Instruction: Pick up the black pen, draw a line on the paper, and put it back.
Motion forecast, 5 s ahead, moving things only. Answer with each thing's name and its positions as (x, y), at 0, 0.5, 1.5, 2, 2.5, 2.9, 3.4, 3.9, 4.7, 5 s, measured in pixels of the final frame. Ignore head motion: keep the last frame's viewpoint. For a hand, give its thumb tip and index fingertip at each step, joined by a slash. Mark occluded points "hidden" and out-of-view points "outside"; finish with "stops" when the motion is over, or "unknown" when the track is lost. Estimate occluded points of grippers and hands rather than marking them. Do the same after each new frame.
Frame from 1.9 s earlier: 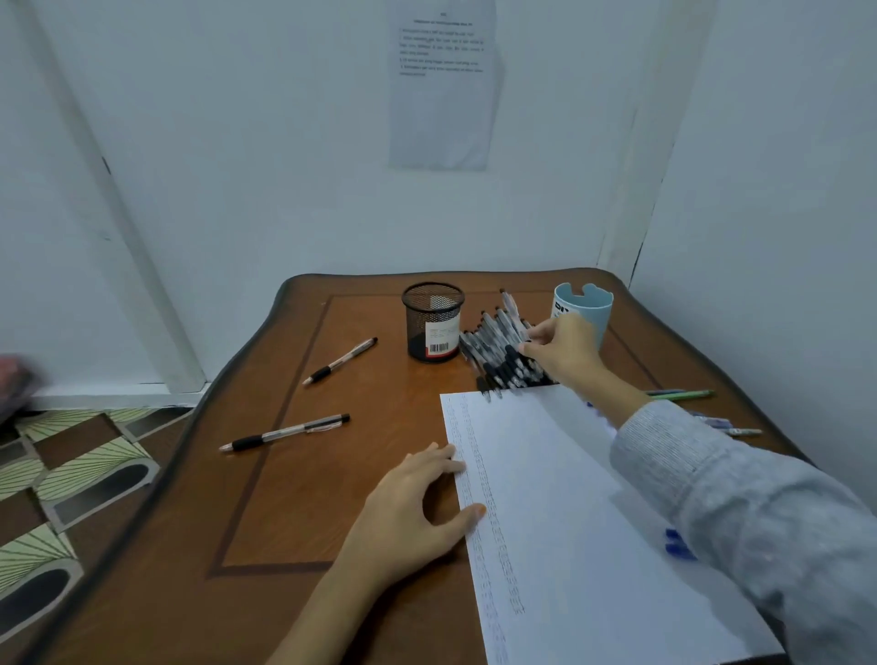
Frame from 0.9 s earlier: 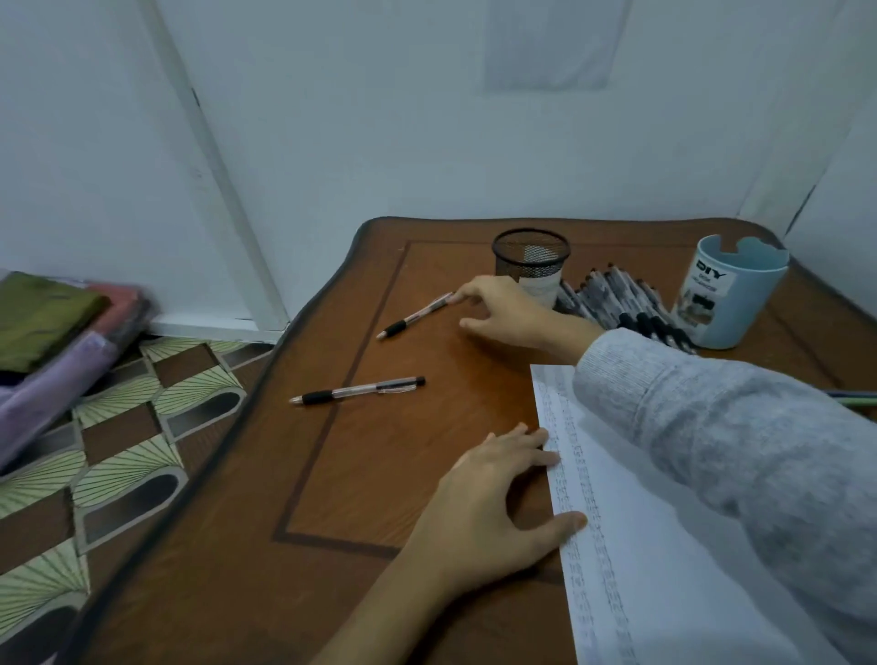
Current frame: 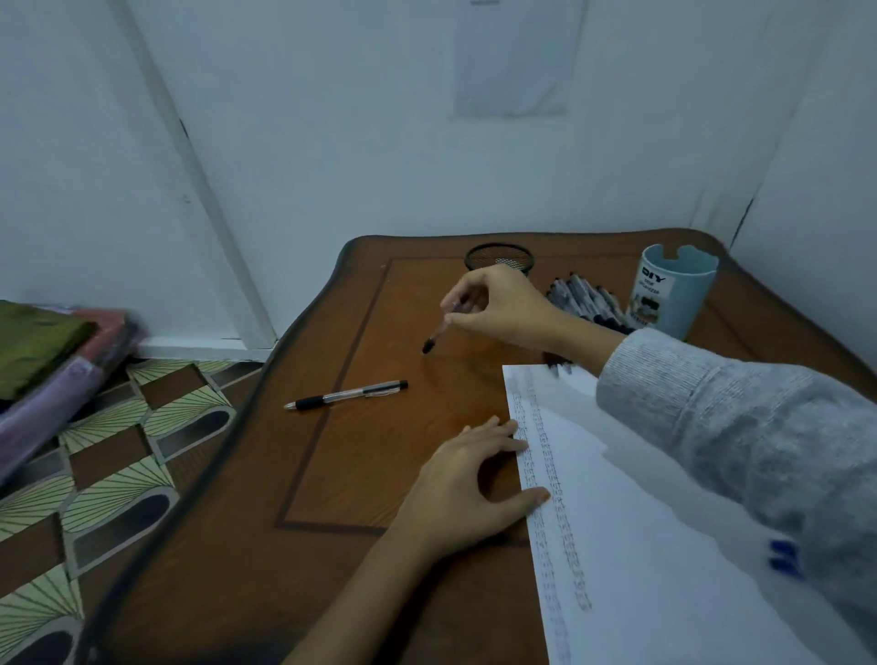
black pen with clear barrel: (447, 322) (681, 385) (750, 619) (724, 621) (702, 621) (713, 618) (708, 622) (706, 616) (718, 651) (699, 632)
left hand: (550, 492)/(532, 433) (548, 494)/(531, 440) (563, 533)/(551, 460) (565, 566)/(556, 458) (573, 577)/(558, 459) (569, 571)/(558, 460) (569, 572)/(558, 460) (568, 570)/(558, 458) (523, 472)/(531, 447) (525, 473)/(529, 446)
right hand: (446, 316)/(444, 313) (630, 246)/(609, 299) (593, 500)/(618, 539) (593, 523)/(644, 579) (601, 534)/(642, 584) (602, 538)/(644, 585) (603, 540)/(650, 587) (605, 535)/(649, 585) (656, 486)/(588, 501) (632, 491)/(594, 512)

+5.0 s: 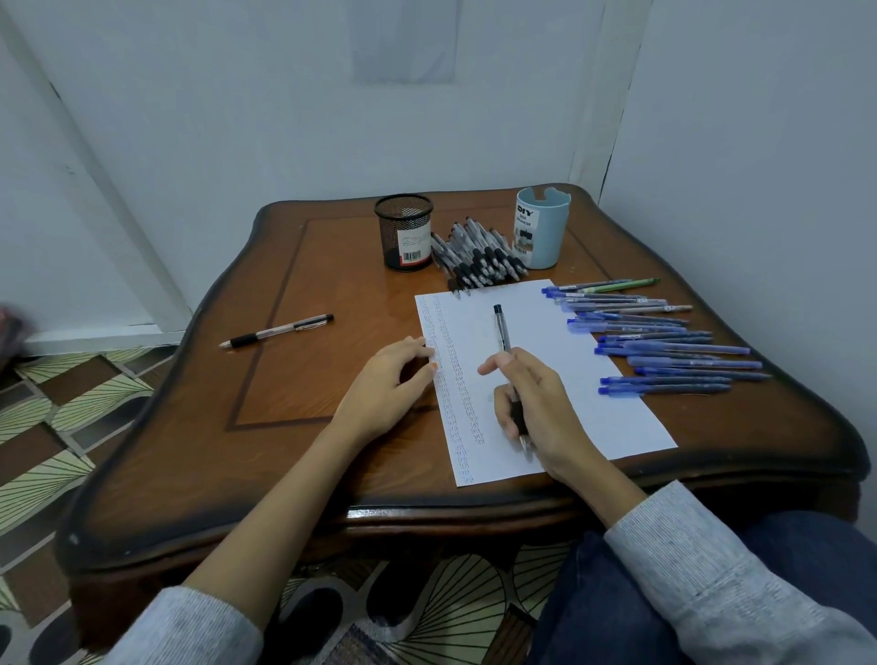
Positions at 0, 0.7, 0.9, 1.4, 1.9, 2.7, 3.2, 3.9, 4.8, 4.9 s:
black pen with clear barrel: (511, 376) (480, 250) (464, 242) hidden hidden hidden hidden hidden hidden hidden
black pen with clear barrel: (277, 330) (277, 330) (277, 330) (277, 330) (283, 326) (374, 270) (482, 292) (547, 351) (522, 382) (521, 382)
left hand: (431, 362)/(436, 346) (445, 366)/(441, 334) (451, 371)/(442, 334) (457, 378)/(442, 331) (457, 375)/(440, 329) (457, 381)/(439, 337) (456, 382)/(439, 342) (461, 392)/(453, 350) (460, 403)/(456, 360) (459, 403)/(456, 360)
right hand: (499, 348)/(477, 370) (485, 270)/(489, 256) (470, 253)/(475, 242) (422, 270)/(419, 269) (328, 314)/(319, 305) (385, 225)/(383, 231) (459, 224)/(436, 231) (506, 324)/(504, 361) (480, 396)/(503, 414) (479, 394)/(501, 412)

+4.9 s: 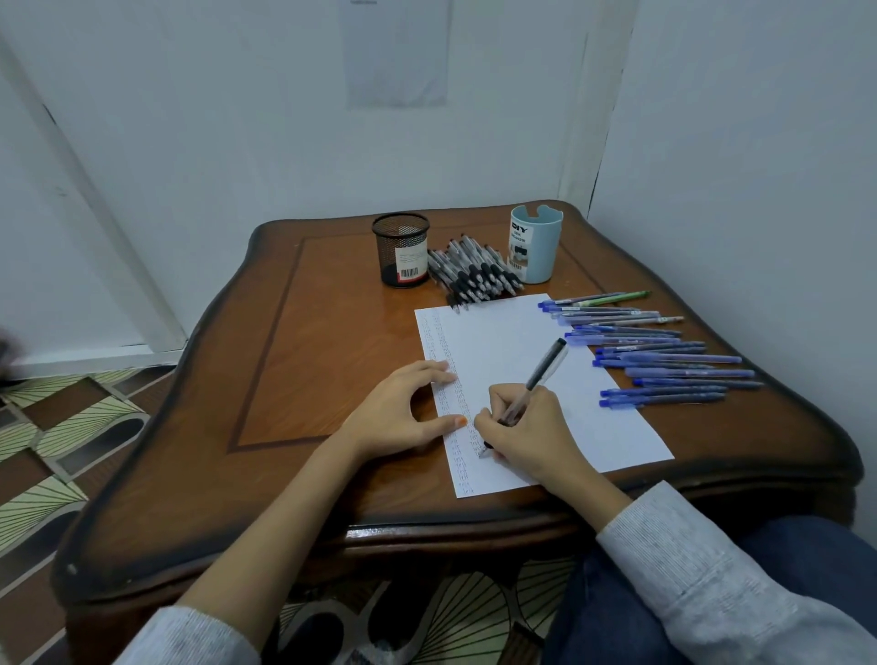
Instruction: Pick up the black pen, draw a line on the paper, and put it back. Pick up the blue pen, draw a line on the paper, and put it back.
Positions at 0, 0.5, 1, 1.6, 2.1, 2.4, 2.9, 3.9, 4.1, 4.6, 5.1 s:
black pen with clear barrel: (525, 396) (526, 393) (528, 394) (529, 393) (535, 382) (526, 390) (519, 393) (475, 250) (477, 259) hidden hidden
left hand: (462, 418)/(458, 375) (462, 419)/(459, 376) (463, 417)/(458, 375) (463, 416)/(458, 373) (435, 386)/(442, 371) (429, 381)/(438, 369) (435, 386)/(440, 363) (448, 382)/(443, 349) (449, 385)/(442, 351) (462, 392)/(450, 351) (485, 393)/(464, 378)
right hand: (482, 409)/(505, 427) (480, 411)/(504, 429) (483, 411)/(505, 429) (485, 412)/(511, 427) (516, 348)/(507, 374) (509, 357)/(494, 355) (508, 354)/(500, 359) (482, 257)/(483, 251) (479, 252)/(482, 249) (528, 350)/(513, 351) (546, 436)/(529, 398)

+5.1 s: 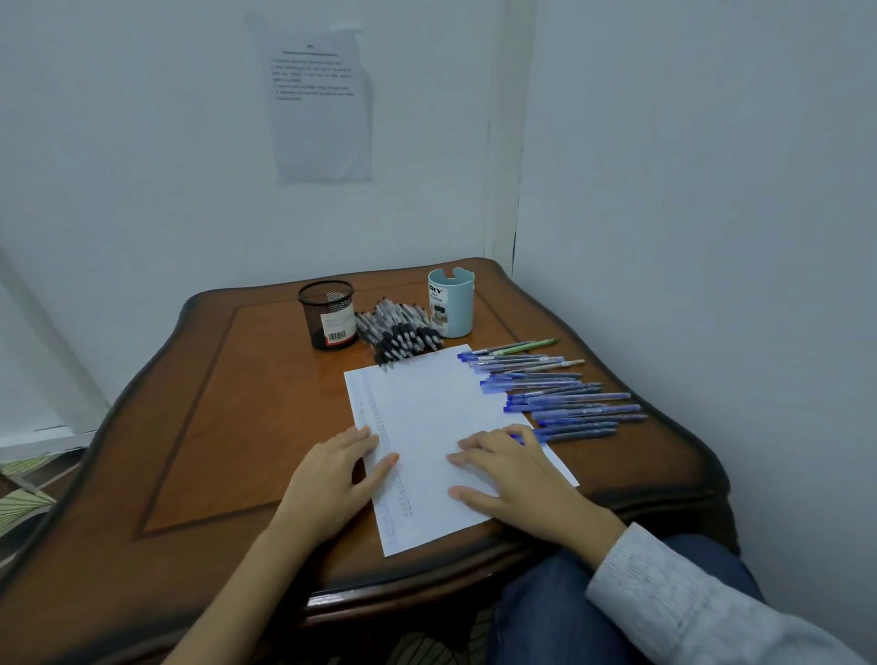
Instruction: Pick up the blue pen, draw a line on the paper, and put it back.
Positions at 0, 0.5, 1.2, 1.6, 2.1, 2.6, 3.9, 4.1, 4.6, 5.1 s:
blue ballpoint pen: (565, 436) (558, 438) (523, 438) (498, 458) (482, 411) (467, 436) (449, 449) stops
left hand: (396, 451)/(383, 436) (407, 472)/(390, 420) (396, 469)/(392, 433) (396, 470)/(395, 436) (396, 472)/(393, 441) (390, 470)/(389, 442) (398, 503)/(393, 455) stops
right hand: (448, 488)/(443, 450) (538, 429)/(525, 420) (475, 437)/(500, 442) (454, 455)/(463, 462) (483, 361)/(432, 415) (406, 429)/(431, 459) (414, 465)/(429, 483) (410, 466)/(425, 483) (412, 467)/(429, 484) (418, 465)/(435, 481)

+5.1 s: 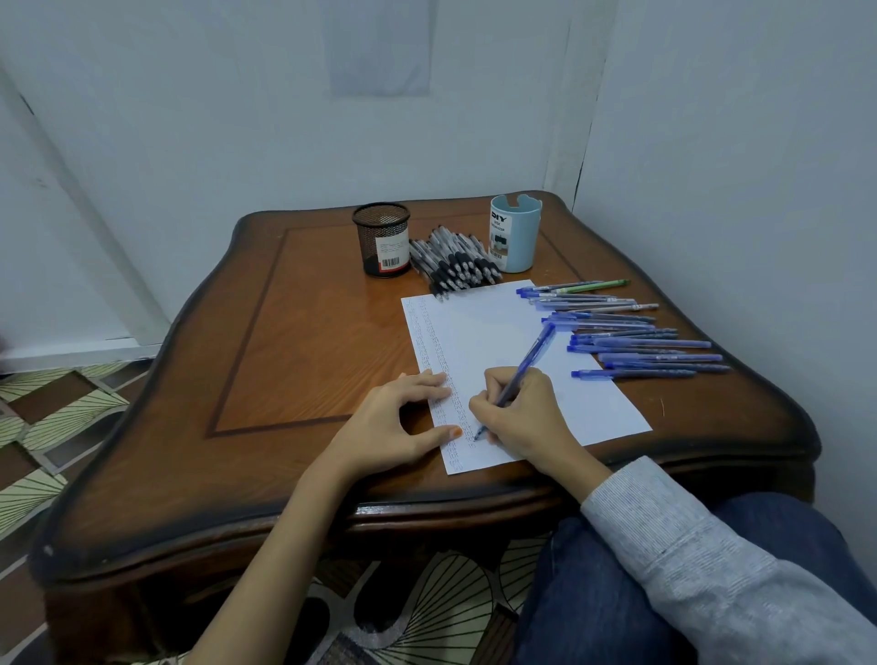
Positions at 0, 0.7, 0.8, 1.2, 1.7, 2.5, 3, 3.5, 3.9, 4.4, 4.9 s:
blue ballpoint pen: (517, 380) (534, 360) (531, 361) (518, 364) (550, 348) (508, 307) (497, 306) (506, 310) stops
blue ballpoint pen: (559, 288) (559, 288) (559, 288) (559, 288) (559, 288) (559, 288) (559, 288) (551, 288) (530, 276) (535, 304) (539, 336)
left hand: (458, 426)/(453, 381) (447, 403)/(438, 369) (449, 404)/(436, 365) (443, 399)/(435, 362) (437, 393)/(430, 369) (433, 368)/(434, 365) (429, 367)/(424, 344) (433, 367)/(428, 343) (432, 368)/(429, 344) (439, 369)/(428, 338) (441, 371)/(430, 339)
right hand: (478, 395)/(498, 411) (489, 349)/(492, 373) (505, 336)/(489, 354) (512, 333)/(487, 350) (542, 319)/(519, 343) (506, 318)/(509, 317) (493, 311)/(502, 311) (534, 288)/(530, 282) (522, 274)/(517, 275) (451, 250)/(480, 274) (498, 322)/(512, 330)

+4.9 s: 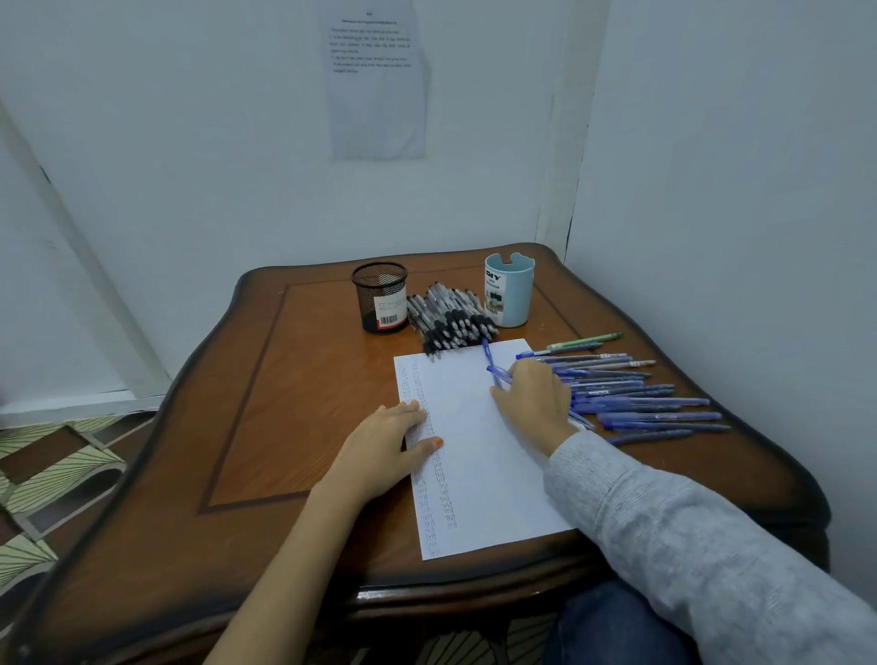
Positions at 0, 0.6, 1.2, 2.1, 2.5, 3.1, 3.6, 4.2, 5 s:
blue ballpoint pen: (537, 396) (576, 401) (572, 403) (482, 407) (450, 434) (436, 465) (433, 476) stops
white sheet of paper: (503, 444) (462, 460) (448, 461) (453, 453) stops
left hand: (440, 435)/(428, 400) (401, 454)/(394, 414) (383, 454)/(380, 414) (393, 475)/(393, 418) (392, 465)/(385, 413) (377, 480)/(378, 442) (383, 486)/(377, 437) stops
right hand: (496, 381)/(510, 389) (534, 381)/(546, 377) (519, 370)/(538, 381) (481, 355)/(444, 403) (416, 407)/(433, 438) (381, 459)/(416, 489) (406, 485)/(425, 508) stops

